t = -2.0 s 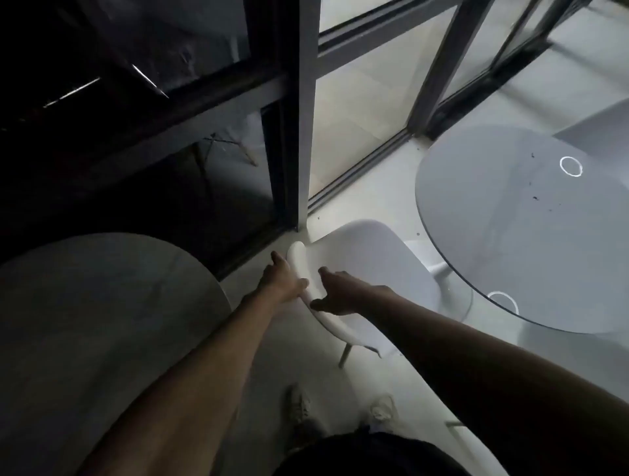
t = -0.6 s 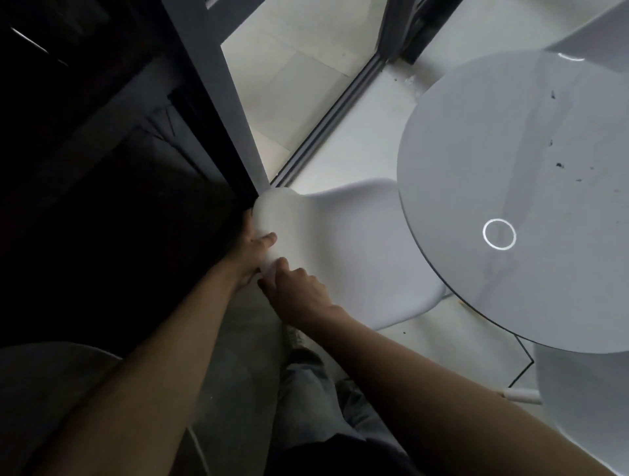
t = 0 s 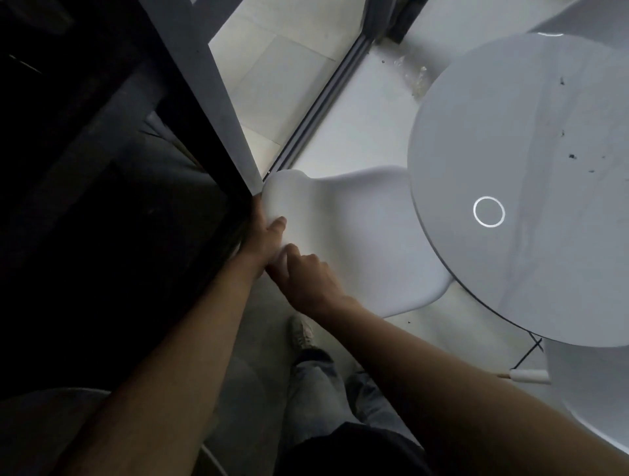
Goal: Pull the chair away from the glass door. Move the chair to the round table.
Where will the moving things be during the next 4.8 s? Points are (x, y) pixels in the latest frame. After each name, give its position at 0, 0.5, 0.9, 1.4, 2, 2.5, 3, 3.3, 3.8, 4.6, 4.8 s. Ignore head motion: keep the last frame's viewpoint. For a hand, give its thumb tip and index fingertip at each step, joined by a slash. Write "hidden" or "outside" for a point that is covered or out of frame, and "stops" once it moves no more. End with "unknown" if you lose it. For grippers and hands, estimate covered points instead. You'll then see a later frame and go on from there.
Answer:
white plastic chair with wooden legs: (349, 236) (384, 285) stops
white plastic chair with wooden legs: (593, 391) (593, 391) (593, 391) (593, 391) (593, 391) (593, 391) (593, 391) outside outside outside outside
left hand: (283, 216)/(267, 189) (285, 241)/(267, 190) (402, 291)/(396, 271) outside outside outside outside outside outside outside outside
right hand: (266, 259)/(287, 256) (309, 281)/(316, 268) (429, 307)/(429, 292) outside outside outside outside outside outside outside outside

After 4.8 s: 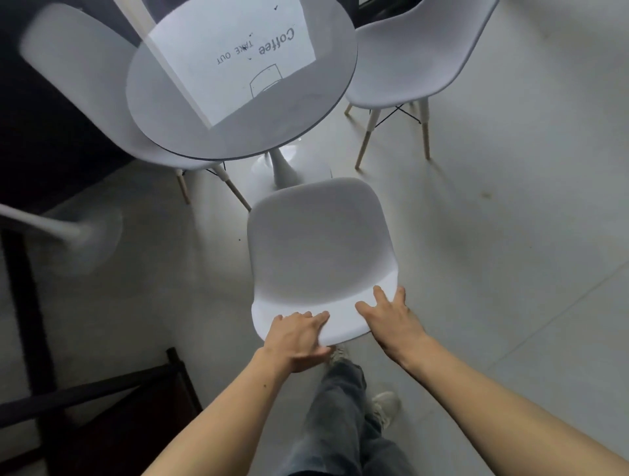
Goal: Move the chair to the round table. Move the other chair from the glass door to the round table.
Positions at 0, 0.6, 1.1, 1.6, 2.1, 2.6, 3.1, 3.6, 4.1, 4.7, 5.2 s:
white plastic chair with wooden legs: (322, 257) (288, 207) (292, 210) (355, 113) stops
white plastic chair with wooden legs: (413, 57) (413, 57) (413, 57) (413, 57) (413, 57) (413, 57) (413, 57) (413, 57) (425, 25) (431, 21) (432, 1)
left hand: (332, 343)/(327, 317) (286, 237)/(280, 234) (298, 260)/(297, 251) (388, 171)/(381, 173) (548, 54)/(529, 63) outside outside outside outside outside outside
right hand: (393, 318)/(368, 306) (346, 217)/(329, 212) (338, 238)/(334, 222) (415, 162)/(408, 160) (565, 50)/(552, 53) outside outside outside outside outside outside

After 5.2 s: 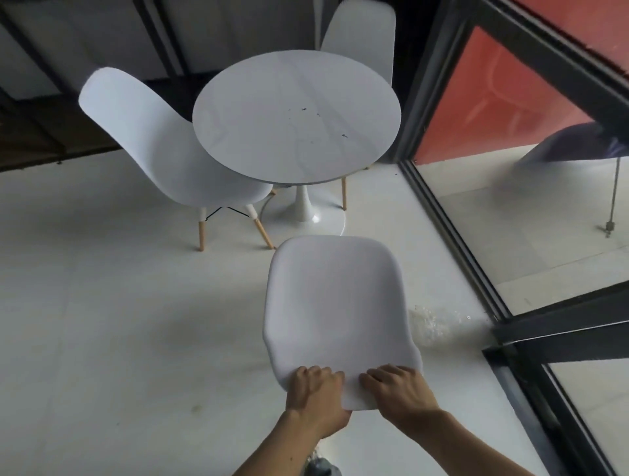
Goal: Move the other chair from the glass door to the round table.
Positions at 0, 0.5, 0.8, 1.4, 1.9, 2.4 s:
white plastic chair with wooden legs: (339, 319) (364, 285) (371, 246) (381, 211) (384, 208) (389, 192)
left hand: (341, 397)/(338, 385) (410, 350)/(393, 338) (411, 291)/(400, 288) (416, 244)/(406, 244) (418, 246)/(410, 244) (424, 229)/(408, 229)
right hand: (387, 416)/(374, 402) (432, 341)/(424, 337) (436, 278)/(429, 280) (448, 235)/(440, 231) (436, 230)/(423, 230) (444, 212)/(432, 211)

